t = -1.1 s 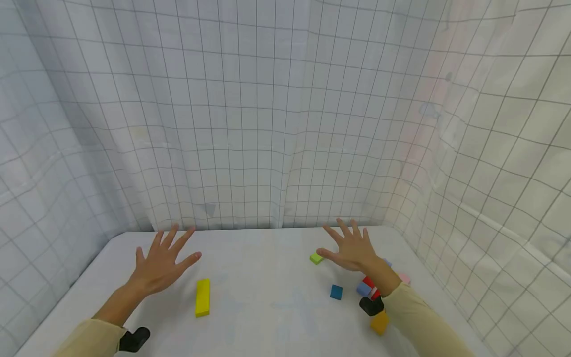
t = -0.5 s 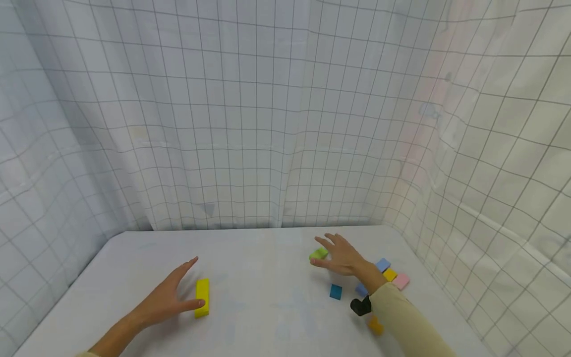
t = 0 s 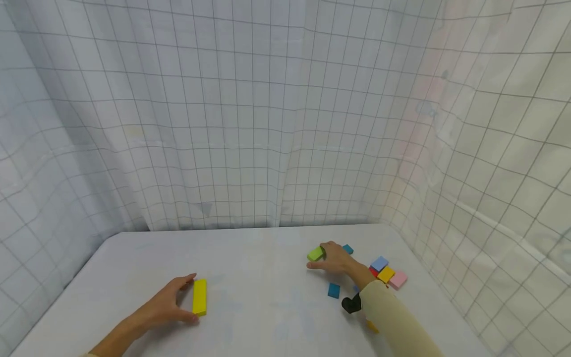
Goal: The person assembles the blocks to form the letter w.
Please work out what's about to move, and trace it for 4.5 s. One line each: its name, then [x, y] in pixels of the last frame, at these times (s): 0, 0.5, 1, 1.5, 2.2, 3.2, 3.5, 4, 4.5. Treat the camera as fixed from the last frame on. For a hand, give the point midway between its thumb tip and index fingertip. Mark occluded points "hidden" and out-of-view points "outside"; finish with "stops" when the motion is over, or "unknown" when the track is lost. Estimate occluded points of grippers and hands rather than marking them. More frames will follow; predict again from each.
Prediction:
long bright yellow block: [200, 297] [201, 295] [211, 297] [229, 298] [234, 306] stops
lime green block: [316, 254] [316, 253] [315, 252] [295, 252] [273, 258] [240, 269] [233, 275] [228, 278] [228, 278]
left hand: [190, 294] [195, 295] [205, 296] [221, 300] [228, 306] [223, 301] stops
right hand: [306, 254] [306, 253] [304, 253] [285, 252] [261, 258] [229, 270] [224, 275] stops

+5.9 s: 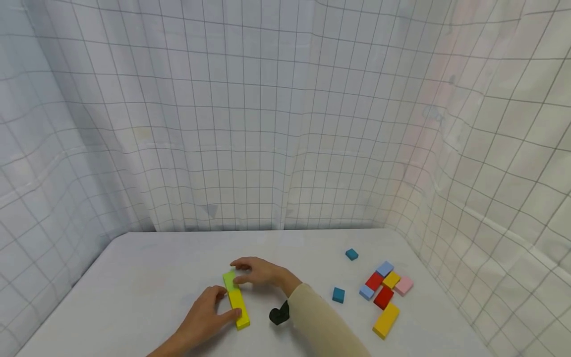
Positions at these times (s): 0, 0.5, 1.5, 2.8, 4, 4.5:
teal square block: [338, 295] [338, 295] [338, 295] [317, 295] [271, 314] [262, 324]
left hand: [226, 301] [228, 284] [229, 293] stops
right hand: [224, 273] [251, 260] [315, 280] [305, 297] [262, 316] [252, 325]

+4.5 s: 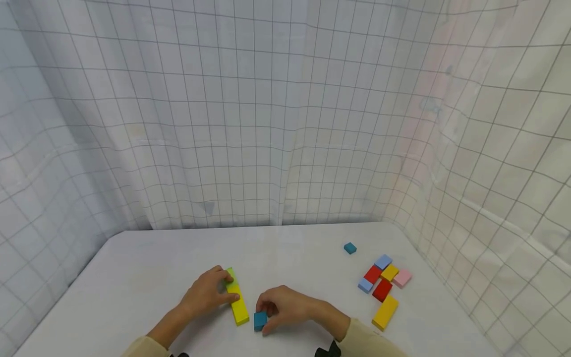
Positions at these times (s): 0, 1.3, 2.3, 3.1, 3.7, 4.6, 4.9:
right hand: [251, 321] [245, 325] [264, 306] [323, 274] [358, 269] [357, 277] [354, 272]

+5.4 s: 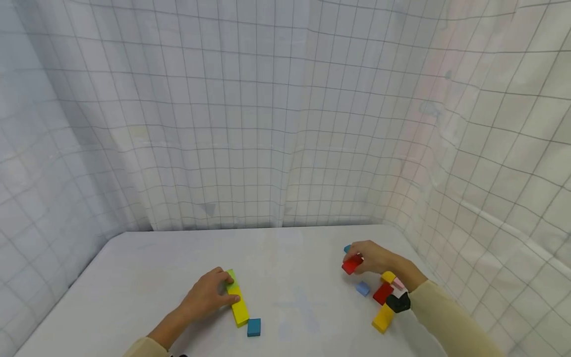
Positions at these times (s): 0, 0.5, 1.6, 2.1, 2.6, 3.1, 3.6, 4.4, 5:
red rectangular block: [352, 264] [325, 271] [292, 286] [277, 294] [270, 304] stops
right hand: [338, 268] [312, 275] [279, 290] [264, 299] [258, 308] [255, 304] [261, 302] stops

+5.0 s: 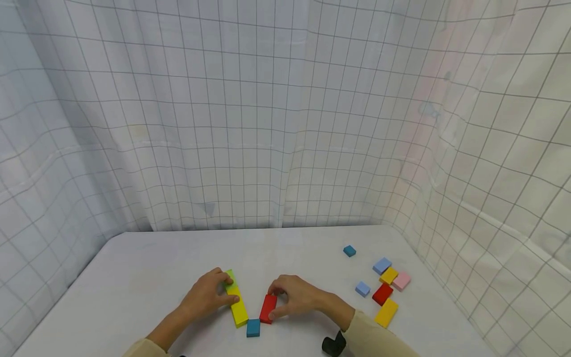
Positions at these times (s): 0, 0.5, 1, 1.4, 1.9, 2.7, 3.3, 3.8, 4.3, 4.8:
light blue rectangular block: [382, 266] [382, 266] [382, 266] [382, 266] [382, 266] [382, 266] [382, 264] [382, 264] [376, 259] [363, 258]
right hand: [260, 304] [264, 300] [289, 280] [308, 272] [334, 269] [361, 261] [369, 263] [370, 265] [363, 257] [350, 257]

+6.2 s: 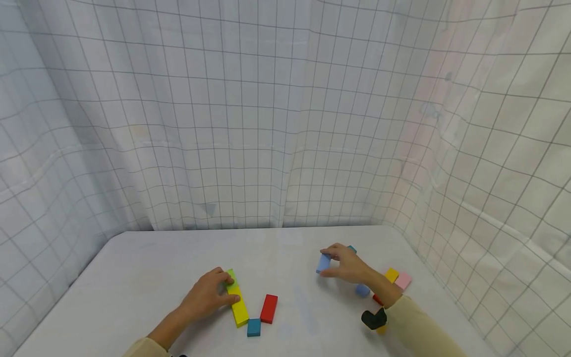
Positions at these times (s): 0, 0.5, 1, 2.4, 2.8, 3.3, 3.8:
light blue rectangular block: [324, 263] [306, 268] [289, 274] [275, 283] stops
right hand: [311, 262] [293, 266] [277, 272] [266, 280] [266, 281] [266, 281] [270, 272]

